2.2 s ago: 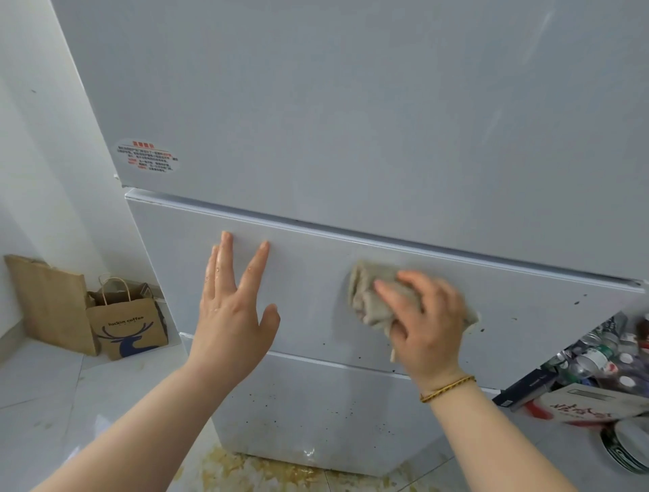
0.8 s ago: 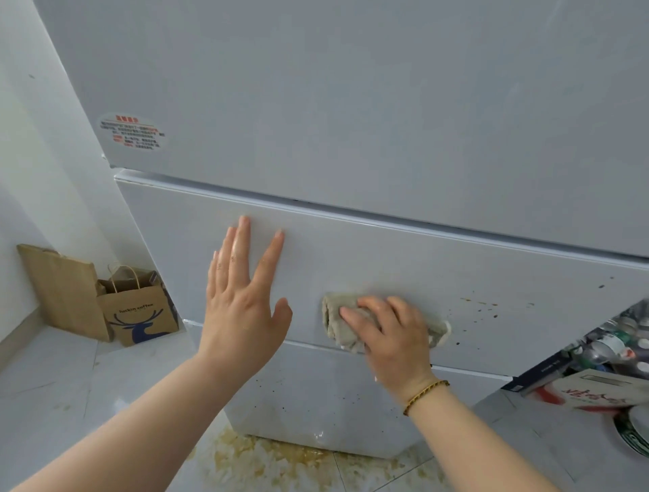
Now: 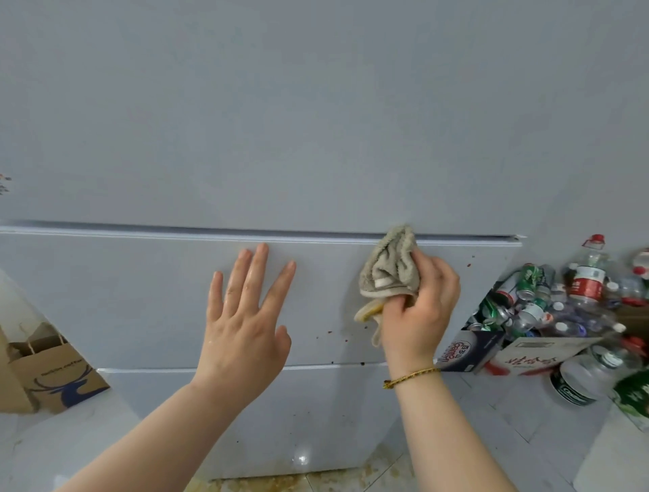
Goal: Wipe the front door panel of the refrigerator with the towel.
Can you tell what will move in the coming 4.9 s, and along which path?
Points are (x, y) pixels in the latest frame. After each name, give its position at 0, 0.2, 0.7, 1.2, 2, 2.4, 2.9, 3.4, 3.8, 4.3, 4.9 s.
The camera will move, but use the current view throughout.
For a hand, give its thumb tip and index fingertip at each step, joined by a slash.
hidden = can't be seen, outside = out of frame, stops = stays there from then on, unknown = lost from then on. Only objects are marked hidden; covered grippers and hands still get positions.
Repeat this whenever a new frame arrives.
gray-beige towel: (389, 272) (507, 272) (391, 301) (405, 319) (327, 375) (424, 328) (479, 280) (289, 273) (161, 276) (35, 303) (68, 323)
left hand: (279, 320)/(280, 256) (283, 331)/(286, 260) (289, 322)/(290, 256) (287, 322)/(290, 258) (289, 325)/(287, 261) (290, 324)/(288, 262) (289, 323)/(292, 259) (110, 308)/(35, 251) (18, 309)/(9, 258) outside outside
right hand: (410, 281)/(413, 243) (509, 276)/(527, 256) (400, 305)/(418, 276) (393, 319)/(418, 310) (340, 375)/(351, 378) (420, 326)/(438, 325) (475, 300)/(503, 273) (300, 290)/(314, 251) (184, 286)/(177, 245) (34, 294)/outside (74, 313)/(43, 305)

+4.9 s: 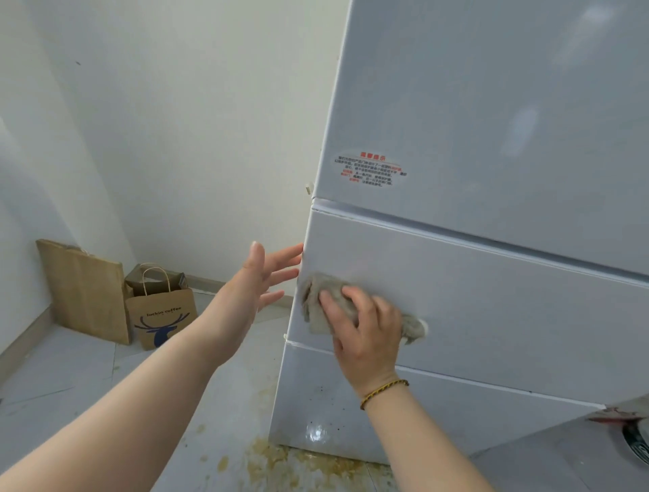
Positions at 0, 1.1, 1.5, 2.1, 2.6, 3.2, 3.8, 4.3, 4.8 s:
gray-beige towel: (345, 308) (562, 398) (599, 413) (526, 422) (433, 401) (403, 442) (557, 419) (500, 417) (464, 419)
white refrigerator freezer door: (411, 418) (411, 418) (411, 418) (411, 418) (393, 431) (407, 467) (421, 478) (412, 451) (401, 445)
left hand: (261, 242)/(311, 246) (419, 384)/(426, 330) (372, 394)/(350, 353) (308, 358)/(292, 340) (303, 392)/(293, 377) outside/(368, 422) outside/(364, 448) (303, 394)/(278, 377) (302, 417)/(291, 404)
right hand: (347, 299)/(324, 287) (573, 408)/(580, 391) (604, 416)/(625, 409) (527, 424)/(535, 409) (441, 414)/(448, 383) (409, 482)/(407, 430) (572, 435)/(566, 407) (514, 450)/(507, 413) (477, 443)/(476, 407)

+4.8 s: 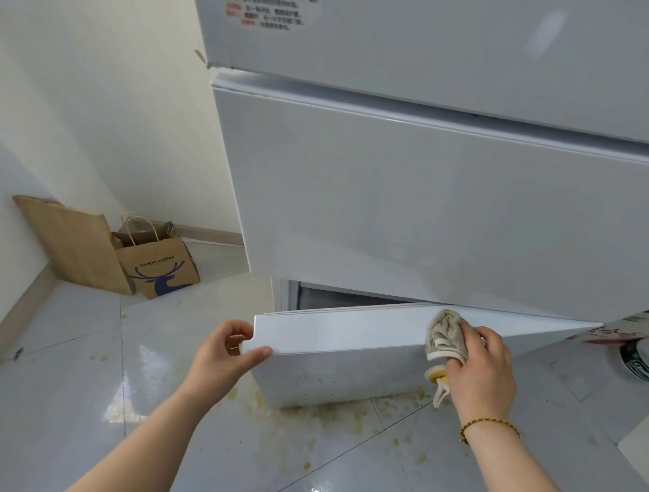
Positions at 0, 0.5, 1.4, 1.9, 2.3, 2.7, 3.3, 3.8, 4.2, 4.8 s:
gray-beige towel: (445, 343) (397, 328) (285, 312) (332, 313) (326, 321) (334, 286) (344, 264) (265, 279) (391, 261) (273, 322)
white refrigerator freezer door: (380, 370) (376, 348) stops
left hand: (269, 348)/(255, 335) (269, 292)/(255, 278) (252, 296)/(259, 265) (272, 290)/(265, 274) (264, 288)/(253, 266) (276, 267)/(236, 239) (277, 269)/(246, 238) (278, 280)/(257, 243) (259, 287)/(258, 284) (257, 293)/(262, 289)
right hand: (457, 365)/(458, 331) (409, 336)/(413, 303) (304, 329)/(294, 289) (339, 304)/(330, 299) (342, 316)/(334, 306) (340, 270)/(375, 265) (320, 280)/(351, 261) (281, 286)/(266, 262) (392, 281)/(402, 258) (285, 323)/(273, 310)

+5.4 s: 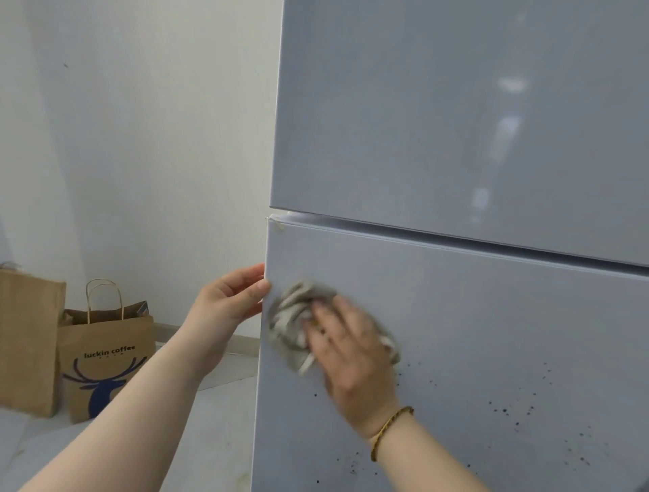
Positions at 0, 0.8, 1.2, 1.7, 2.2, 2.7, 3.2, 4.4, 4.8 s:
gray-beige towel: (309, 327) (404, 335) (434, 369) (629, 334) outside outside (595, 346) (463, 337) (364, 414)
left hand: (270, 284)/(279, 265) (323, 307)/(319, 259) (387, 324)/(361, 282) (432, 344)/(411, 297) (478, 334)/(476, 296) (474, 337)/(472, 300) (474, 336)/(473, 299) (282, 360)/(256, 321) (269, 365)/(263, 321)
right hand: (328, 331)/(309, 309) (428, 333)/(405, 313) (457, 369)/(431, 345) (594, 353)/(633, 333) outside outside (599, 360)/(616, 331) (489, 354)/(470, 325) (374, 406)/(353, 394)

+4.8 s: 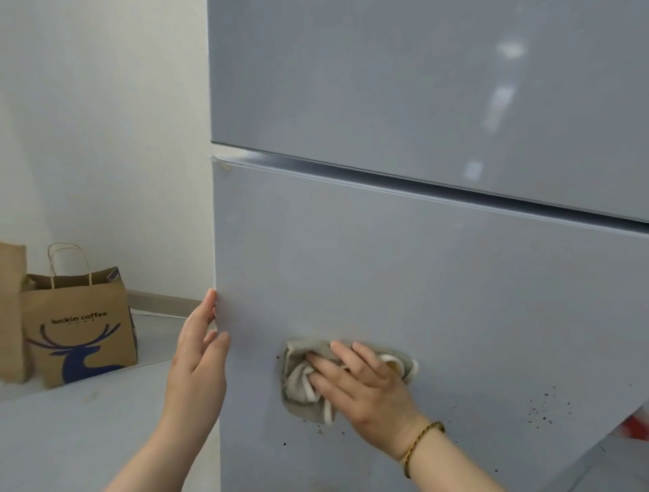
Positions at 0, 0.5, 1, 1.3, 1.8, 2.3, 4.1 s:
gray-beige towel: (324, 375) (258, 396) (307, 386) (421, 302) (456, 372) (562, 386) (479, 384)
left hand: (222, 325)/(217, 279) (212, 301)/(219, 282) (228, 318)/(207, 285) (255, 340)/(237, 290) (357, 380)/(354, 326) (368, 382)/(359, 326) (367, 385)/(354, 330)
right hand: (335, 367)/(314, 356) (259, 386)/(254, 381) (315, 378)/(300, 372) (436, 309)/(420, 285) (478, 369)/(450, 355) (541, 385)/(561, 381) (456, 384)/(494, 370)

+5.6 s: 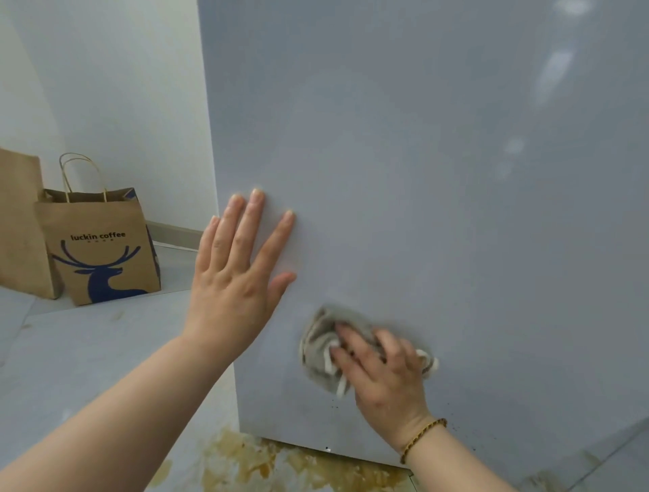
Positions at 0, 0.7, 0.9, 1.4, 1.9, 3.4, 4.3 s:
gray-beige towel: (343, 347) (285, 378) (315, 411) (397, 415) (431, 427) (591, 441) (461, 447)
left hand: (291, 260)/(284, 206) (288, 262)/(279, 206) (296, 288)/(293, 234) (334, 336)/(323, 284) (352, 372)/(353, 327) (349, 397)/(349, 353) (349, 400)/(370, 361)
right hand: (357, 347)/(334, 335) (289, 371)/(278, 372) (320, 409)/(317, 409) (399, 413)/(384, 408) (439, 427)/(420, 419) (576, 440)/(595, 449) (447, 437)/(464, 434)

